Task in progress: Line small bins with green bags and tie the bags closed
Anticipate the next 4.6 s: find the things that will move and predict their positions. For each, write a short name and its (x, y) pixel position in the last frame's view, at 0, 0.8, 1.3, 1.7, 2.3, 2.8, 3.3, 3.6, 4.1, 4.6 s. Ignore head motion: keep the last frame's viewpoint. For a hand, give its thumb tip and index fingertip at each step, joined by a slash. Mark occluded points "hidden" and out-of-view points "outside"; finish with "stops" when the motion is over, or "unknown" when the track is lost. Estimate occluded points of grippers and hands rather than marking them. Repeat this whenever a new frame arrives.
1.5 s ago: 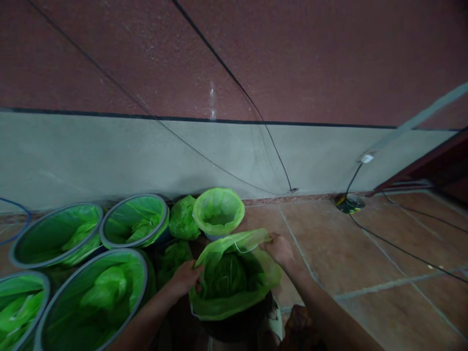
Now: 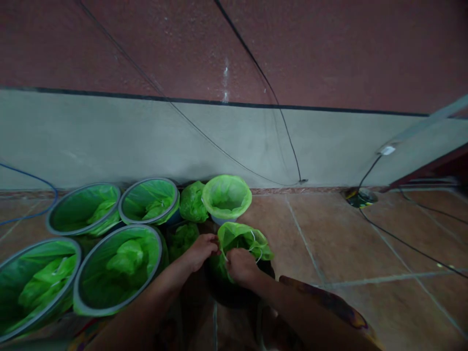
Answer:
green bag with white drawstring: (241, 246) (242, 260) (246, 261) (239, 260) (235, 264) (235, 268) (233, 255) (231, 258) (233, 263) (229, 262)
left hand: (220, 253)/(224, 246) (244, 242)/(247, 254) (247, 258)/(252, 263) (244, 252)/(243, 264) (233, 247)/(241, 247) (235, 240)/(241, 238) (219, 234)/(221, 243) (228, 231)/(231, 239) (239, 244)/(242, 248) (232, 241)/(230, 240)

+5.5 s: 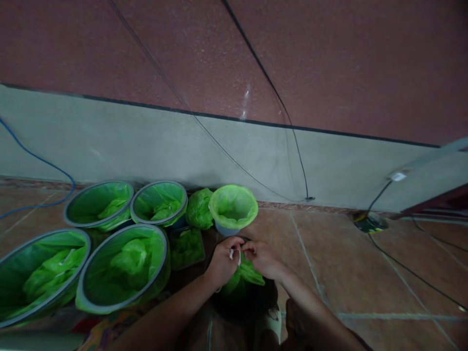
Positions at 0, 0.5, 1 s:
green bag with white drawstring: (240, 277) (239, 274) (238, 267)
left hand: (238, 253)/(245, 247) (241, 250)/(241, 251) (228, 253)/(230, 256)
right hand: (245, 254)/(240, 258) (245, 250)/(241, 257) (258, 253)/(253, 245)

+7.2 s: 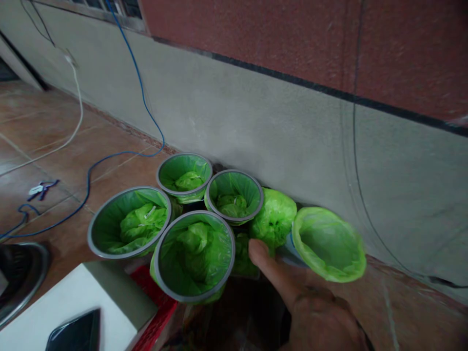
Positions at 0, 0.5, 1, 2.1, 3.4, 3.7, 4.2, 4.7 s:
green plastic bin bag: (274, 229) (277, 234) outside hidden outside outside outside outside

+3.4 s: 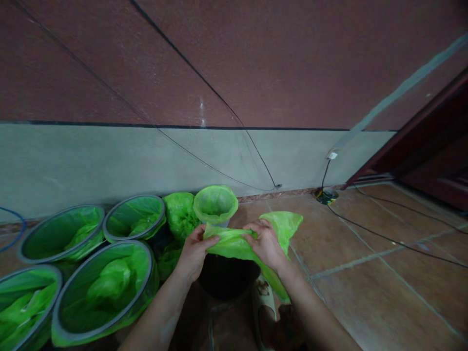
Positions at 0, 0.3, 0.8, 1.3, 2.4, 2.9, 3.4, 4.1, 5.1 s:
green plastic bin bag: (256, 244) (244, 233) (233, 222) (260, 231) (261, 267) (269, 256) (262, 248) (298, 256) (280, 250)
left hand: (221, 236)/(217, 232) (206, 224)/(206, 224) (171, 215)/(169, 217) (206, 221)/(211, 228) (229, 280)/(234, 283) (225, 276)/(228, 272) (229, 250)/(225, 250) (223, 238)/(224, 240) (210, 246)/(210, 236)
right hand: (243, 233)/(241, 234) (254, 232)/(249, 228) (277, 229)/(269, 221) (228, 251)/(221, 246) (280, 210)/(285, 200) (325, 210)/(334, 210) (286, 217)/(294, 210) (229, 249)/(231, 246) (393, 229)/(380, 222)

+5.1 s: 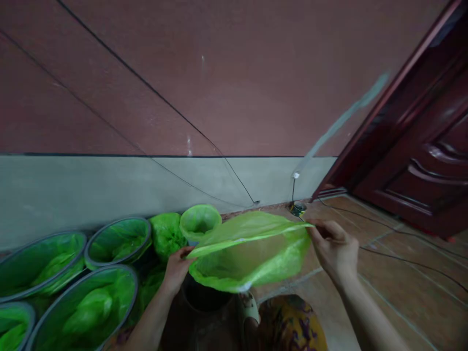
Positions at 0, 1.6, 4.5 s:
green plastic bin bag: (250, 252) (229, 289) (206, 311)
right hand: (309, 228)/(305, 225) (300, 282)/(294, 277) unknown

